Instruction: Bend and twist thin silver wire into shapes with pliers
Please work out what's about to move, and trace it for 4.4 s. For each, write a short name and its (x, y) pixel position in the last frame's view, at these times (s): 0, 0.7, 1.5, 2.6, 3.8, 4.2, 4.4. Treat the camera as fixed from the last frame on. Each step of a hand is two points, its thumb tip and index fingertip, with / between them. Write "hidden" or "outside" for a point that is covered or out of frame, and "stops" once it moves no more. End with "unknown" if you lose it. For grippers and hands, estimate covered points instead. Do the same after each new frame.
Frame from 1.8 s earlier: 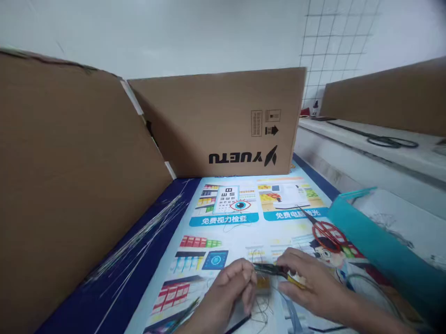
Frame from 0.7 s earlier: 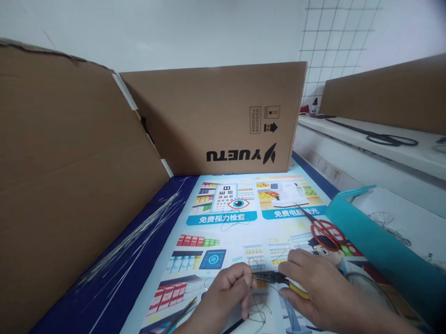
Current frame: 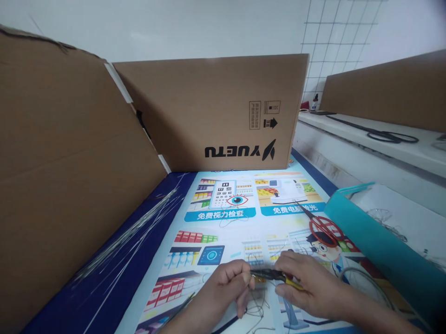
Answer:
yellow-handled needle-nose pliers: (277, 276) (276, 272) (274, 275) (268, 276) (273, 269) (277, 260) (277, 258)
thin silver wire loop: (254, 286) (250, 284) (250, 284) (252, 288) (257, 286) (261, 292) (265, 295)
left hand: (252, 271)/(252, 289) (251, 272)/(249, 285) (250, 271)/(249, 286) (244, 259)/(248, 271) (248, 261)/(252, 274) (255, 269)/(258, 287) (262, 278)/(264, 298)
right hand: (280, 289)/(278, 280) (282, 283)/(283, 276) (281, 284)/(280, 279) (258, 303)/(265, 274) (269, 295)/(271, 266) (269, 289)/(273, 260) (269, 287)/(275, 260)

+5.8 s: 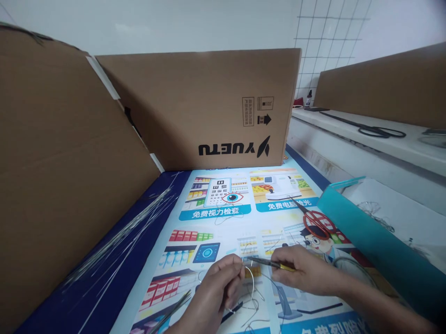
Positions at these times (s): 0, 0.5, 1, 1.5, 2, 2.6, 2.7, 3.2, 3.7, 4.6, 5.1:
thin silver wire loop: (246, 281) (243, 276) (241, 274) (247, 273) (246, 275) (244, 275) (244, 275) (244, 276) (243, 274) (242, 269) (241, 268)
left hand: (243, 262)/(244, 276) (236, 254)/(240, 267) (238, 257)/(242, 266) (243, 254)/(249, 260) (245, 256)/(248, 270) (245, 257)/(244, 271) (246, 257)/(245, 271) (246, 257)/(245, 270) (243, 257)/(242, 270) (244, 257)/(243, 266) (245, 258)/(243, 260)
right hand: (275, 275)/(281, 277) (270, 275)/(279, 276) (267, 274)/(277, 277) (270, 272)/(279, 274) (268, 273)/(278, 275) (269, 280)/(270, 271) (269, 280)/(270, 272) (269, 276)/(271, 277) (268, 276)/(270, 276) (269, 273)/(273, 275) (269, 277)/(266, 267)

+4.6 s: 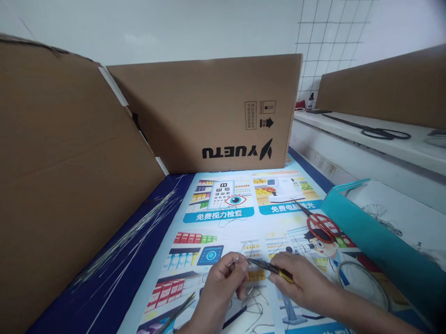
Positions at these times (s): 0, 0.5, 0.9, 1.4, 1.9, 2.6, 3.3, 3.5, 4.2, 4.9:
yellow-handled needle-nose pliers: (273, 268) (273, 269) (272, 269) (272, 270) (273, 267) (288, 298) (288, 284) (283, 268) (274, 263) (274, 263)
thin silver wire loop: (246, 272) (245, 271) (246, 273) (247, 275) (245, 270) (235, 265) (238, 265) (241, 270) (248, 282) (251, 283)
short bent silver wire piece: hidden hidden hidden hidden hidden (262, 300) (262, 285) (256, 263) (245, 256) (245, 255)
left hand: (248, 259)/(247, 269) (249, 261)/(247, 263) (248, 264)/(245, 269) (250, 263)/(246, 271) (245, 255)/(246, 266) (234, 252)/(235, 262) (238, 254)/(236, 265) (242, 256)/(240, 268) (244, 258)/(247, 274) (244, 259)/(249, 269)
right hand: (274, 277)/(278, 278) (273, 281)/(270, 270) (274, 280)/(272, 270) (274, 278)/(272, 271) (273, 275)/(276, 272) (293, 310)/(296, 299) (293, 294)/(296, 287) (285, 278)/(288, 272) (279, 269)/(282, 266) (277, 270)/(278, 266)

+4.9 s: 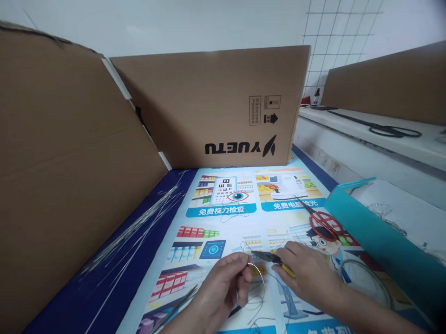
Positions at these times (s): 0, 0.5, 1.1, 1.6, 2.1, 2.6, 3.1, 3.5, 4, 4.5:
thin silver wire loop: (253, 278) (252, 277) (250, 271) (243, 259) (244, 260) (246, 261) (249, 266) (250, 272) (245, 271) (249, 274)
left hand: (247, 254)/(252, 264) (247, 254)/(248, 266) (249, 251)/(250, 267) (240, 248)/(241, 258) (242, 250)/(244, 261) (244, 250)/(245, 262) (249, 254)/(248, 265) (247, 252)/(248, 266) (242, 247)/(244, 262) (247, 253)/(249, 267)

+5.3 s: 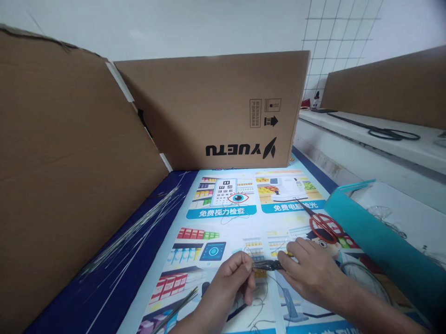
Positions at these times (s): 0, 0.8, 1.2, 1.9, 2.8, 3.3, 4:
yellow-handled needle-nose pliers: (276, 265) (276, 267) (276, 266) (276, 267) (268, 273) (268, 276) (277, 257)
right hand: (287, 267)/(280, 258) (287, 269)/(283, 263) (286, 269)/(284, 264) (286, 270)/(285, 266) (260, 300)/(265, 269) (263, 293)/(266, 271) (271, 283)/(275, 252)

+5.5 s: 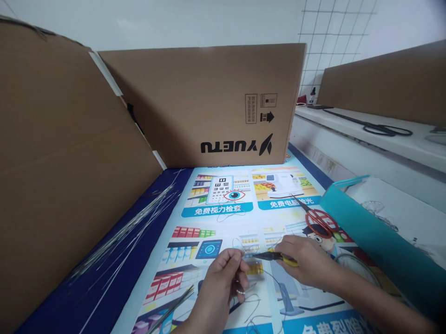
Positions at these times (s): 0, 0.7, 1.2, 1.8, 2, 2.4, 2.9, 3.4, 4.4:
left hand: (244, 249)/(245, 260) (240, 252)/(242, 258) (242, 248)/(243, 263) (251, 260)/(247, 274) (253, 264)/(240, 272) (252, 259)/(238, 268) (250, 256)/(239, 263) (252, 257)/(250, 267) (240, 245)/(245, 259)
right hand: (283, 260)/(278, 257) (285, 266)/(283, 262) (285, 266)/(282, 264) (285, 270)/(283, 266) (284, 269)/(282, 264) (282, 268)/(280, 265) (280, 269)/(277, 266) (280, 268)/(277, 266) (278, 266)/(276, 261)

